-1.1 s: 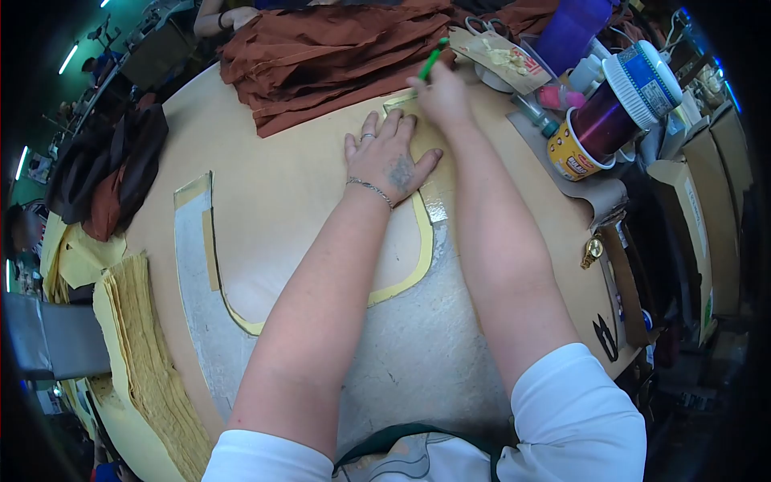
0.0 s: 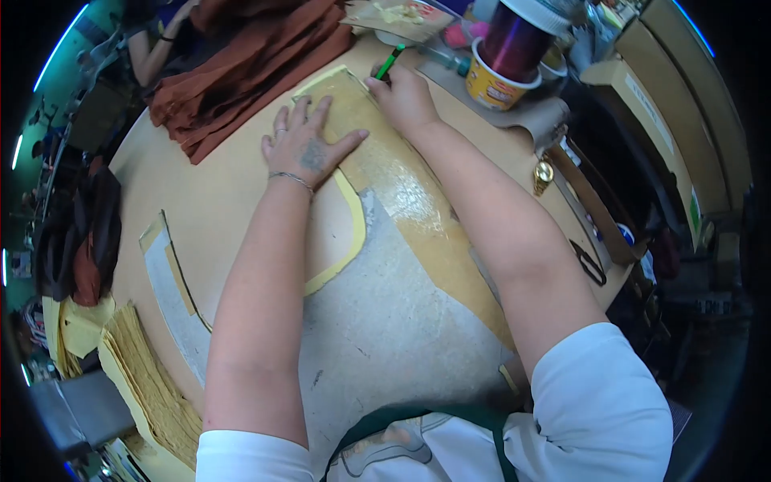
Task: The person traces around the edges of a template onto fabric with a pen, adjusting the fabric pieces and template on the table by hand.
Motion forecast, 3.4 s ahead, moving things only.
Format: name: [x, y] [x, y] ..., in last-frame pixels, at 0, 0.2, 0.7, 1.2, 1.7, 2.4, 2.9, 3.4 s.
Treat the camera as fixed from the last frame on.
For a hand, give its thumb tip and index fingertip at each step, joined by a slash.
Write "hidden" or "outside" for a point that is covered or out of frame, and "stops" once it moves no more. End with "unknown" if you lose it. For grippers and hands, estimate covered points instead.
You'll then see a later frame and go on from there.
green pen: [387, 65] [485, 177] [489, 185] [404, 86] [465, 154] [532, 263] [509, 221] [578, 372]
left hand: [363, 141]/[324, 99] [363, 138]/[325, 99] [448, 258]/[416, 179] [446, 258]/[415, 178] [444, 257]/[413, 178] [505, 354]/[495, 307] [504, 354]/[493, 308] [408, 382]/[384, 358]
right hand: [376, 87]/[384, 80] [450, 178]/[458, 174] [469, 195]/[473, 190] [393, 109]/[399, 100] [452, 180]/[457, 173] [514, 281]/[519, 271] [498, 256]/[504, 237] [555, 380]/[558, 376]

